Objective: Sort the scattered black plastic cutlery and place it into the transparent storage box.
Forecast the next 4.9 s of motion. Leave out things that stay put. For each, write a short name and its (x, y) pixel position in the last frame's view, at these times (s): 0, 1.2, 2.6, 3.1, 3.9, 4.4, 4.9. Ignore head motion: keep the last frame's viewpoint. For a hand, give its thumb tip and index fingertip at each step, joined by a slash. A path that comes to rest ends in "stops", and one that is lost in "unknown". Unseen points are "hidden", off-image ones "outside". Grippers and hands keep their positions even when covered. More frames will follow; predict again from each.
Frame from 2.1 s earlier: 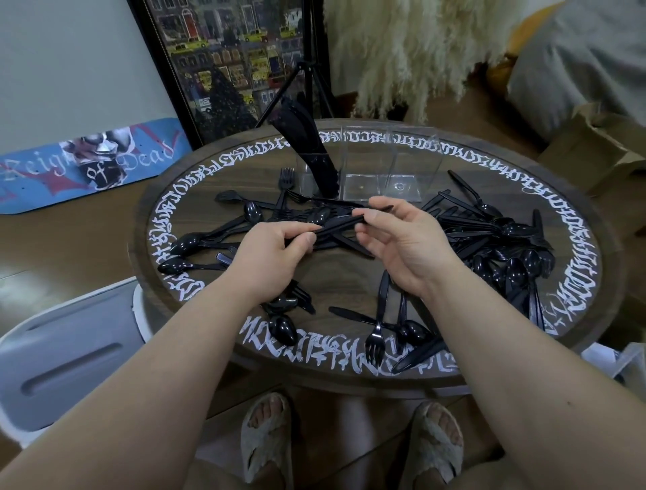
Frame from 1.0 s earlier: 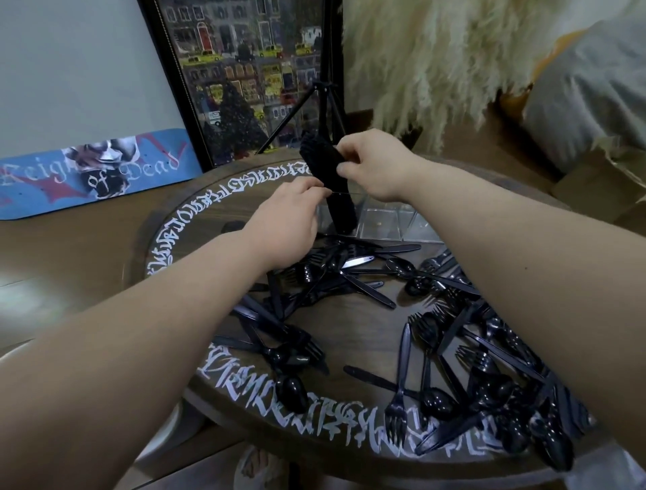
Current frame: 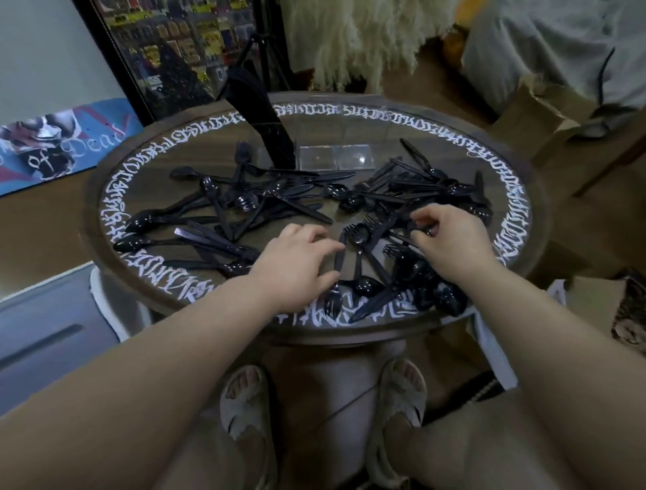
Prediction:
pile of black plastic cutlery: (373, 222) (384, 224) (367, 221) (374, 224) (400, 228) (381, 228) (358, 226)
left hand: (342, 268)/(344, 236) (384, 284)/(360, 230) (365, 263)/(369, 222) (364, 238)/(362, 210) (412, 228)/(405, 190) (378, 230)/(375, 200) (368, 227)/(355, 206)
right hand: (411, 228)/(409, 213) (429, 240)/(427, 234) (405, 237)/(390, 217) (452, 229)/(435, 215) (446, 235)/(426, 216) (435, 216)/(432, 195) (439, 194)/(431, 201)

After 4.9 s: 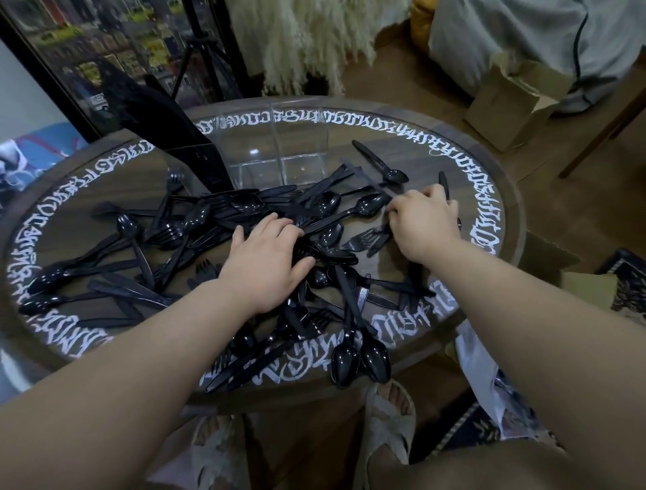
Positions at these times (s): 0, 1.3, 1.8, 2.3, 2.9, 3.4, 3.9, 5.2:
black plastic knife: (382, 189) (460, 201) (433, 184) (358, 241) (340, 289) (301, 308) (311, 308) (296, 203)
bunch of black plastic forks: hidden (356, 244) (366, 190) (253, 238) (213, 288) (211, 315) (228, 332) (201, 277)
pile of black plastic cutlery: (313, 248) (251, 258) stops
left hand: (314, 255)/(301, 229) (370, 248)/(361, 230) (366, 192)/(370, 187) (245, 251)/(265, 224) (195, 306)/(209, 273) (217, 324)/(210, 339) (244, 372)/(225, 353) (194, 284)/(205, 297)
right hand: (396, 206)/(390, 212) (466, 217)/(472, 228) (442, 201)/(449, 205) (379, 262)/(402, 265) (350, 323)/(357, 326) (303, 327)/(324, 330) (320, 330)/(338, 309) (314, 229)/(306, 232)

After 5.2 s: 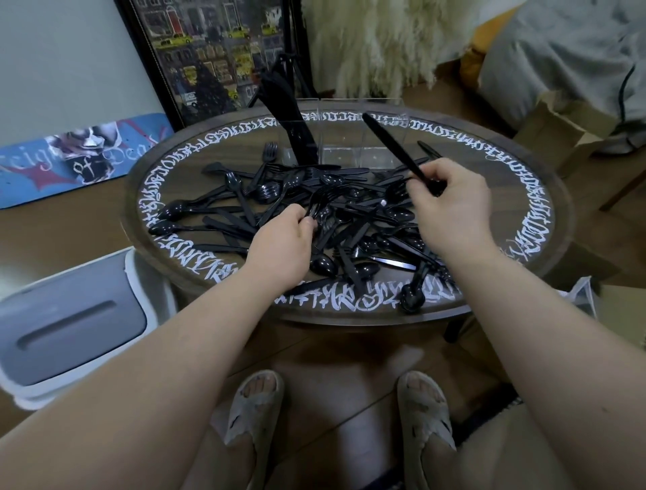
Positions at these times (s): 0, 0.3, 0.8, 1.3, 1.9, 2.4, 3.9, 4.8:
black plastic knife: (404, 154) (366, 180) hidden hidden hidden hidden hidden hidden
bunch of black plastic forks: (311, 210) (340, 219) (288, 198) (340, 220) (345, 224) (349, 221) (354, 133) (356, 136)
pile of black plastic cutlery: (323, 217) (323, 217) (323, 217) (323, 217) (323, 217) (323, 217) (323, 217) (344, 217)
left hand: (307, 213)/(308, 229) (335, 229)/(332, 247) (285, 205)/(290, 225) (335, 230)/(333, 254) (340, 237)/(345, 250) (333, 228)/(344, 213) (325, 152)/(326, 114) (406, 275)/(395, 236)
right hand: (412, 176)/(407, 177) (371, 206)/(371, 208) (397, 210)/(389, 218) (355, 221)/(375, 205) (370, 211)/(350, 183) (379, 207)/(360, 189) (364, 113)/(354, 103) (465, 260)/(468, 252)

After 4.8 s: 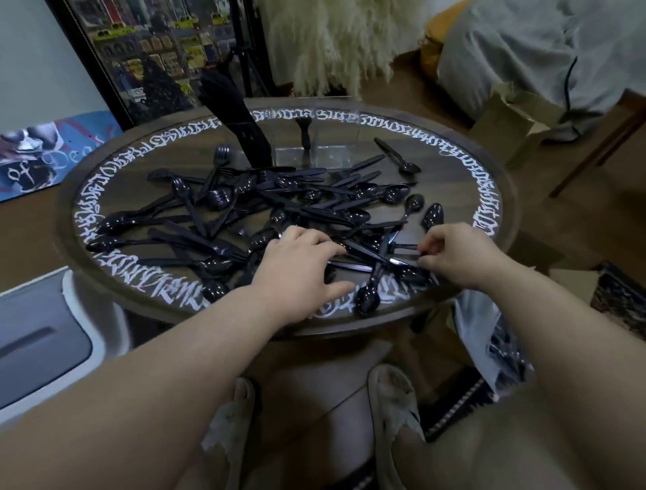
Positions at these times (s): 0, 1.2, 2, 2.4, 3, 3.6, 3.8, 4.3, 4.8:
black plastic knife: hidden (355, 192) (360, 198) (405, 182) (397, 182) (397, 187) (391, 185) (374, 174) (327, 219)
bunch of black plastic forks: hidden hidden hidden hidden hidden (361, 235) (354, 227) (307, 187) (302, 191)
pile of black plastic cutlery: (298, 222) (337, 228) (330, 222) (315, 210) (315, 211) (284, 228) stops
left hand: (358, 281)/(348, 240) (337, 264)/(335, 229) (335, 242)/(330, 210) (345, 236)/(346, 222) (382, 239)/(350, 239) (353, 238)/(345, 237) (348, 227)/(343, 223) (296, 192)/(301, 174) (283, 197)/(293, 197)
right hand: (418, 260)/(421, 251) (375, 246)/(356, 222) (365, 226)/(367, 231) (409, 213)/(408, 211) (410, 212)/(414, 213) (411, 218)/(411, 215) (407, 217)/(408, 215) (395, 204)/(390, 198) (353, 209)/(349, 205)

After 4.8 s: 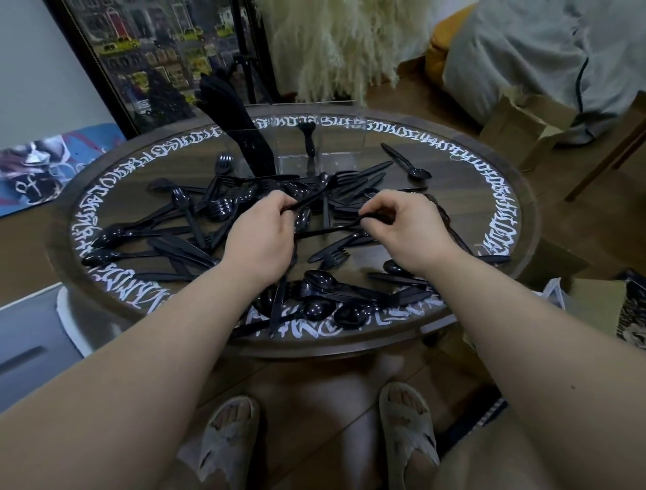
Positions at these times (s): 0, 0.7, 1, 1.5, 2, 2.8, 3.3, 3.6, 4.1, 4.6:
bunch of black plastic forks: (306, 200) (274, 215) (277, 215) (276, 197) (278, 218) (286, 203) (295, 215) (294, 209) (301, 219) (305, 212)
black plastic knife: (335, 247) (331, 248) (330, 252) (307, 222) hidden hidden hidden hidden hidden hidden
left hand: (286, 207)/(297, 206) (250, 223)/(265, 222) (249, 225)/(267, 219) (253, 206)/(265, 194) (263, 223)/(262, 240) (288, 220)/(278, 217) (286, 230)/(274, 239) (286, 227)/(273, 242) (285, 231)/(283, 232) (284, 218)/(297, 198)
right hand: (361, 218)/(357, 214) (337, 261)/(323, 240) (340, 249)/(333, 245) (351, 198)/(347, 194) (315, 224)/(337, 215) (324, 194)/(330, 193) (314, 199)/(311, 194) (334, 182)/(325, 186) (325, 185)/(330, 195) (316, 187)/(311, 202)

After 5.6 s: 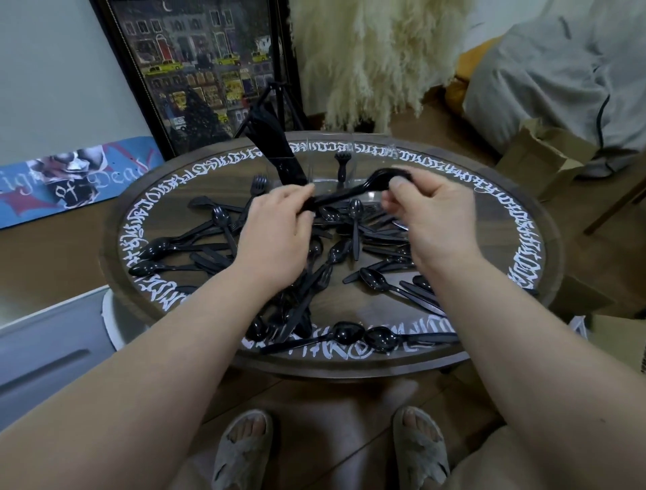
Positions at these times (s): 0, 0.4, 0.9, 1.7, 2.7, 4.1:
bunch of black plastic forks: (351, 191) (334, 129) (319, 170) stops
black plastic knife: (303, 305) (303, 305) (303, 305) (304, 301) (299, 276) (242, 288)
left hand: (305, 209)/(311, 179) (299, 174)/(301, 141) (295, 179)/(302, 150) (294, 332)/(268, 306) (257, 288)/(260, 259) (214, 272)/(203, 275)
right hand: (392, 182)/(386, 169) (359, 112)/(353, 99) (321, 167)/(316, 141) (334, 286)/(316, 271) (322, 273)/(316, 270) (287, 307)/(273, 299)

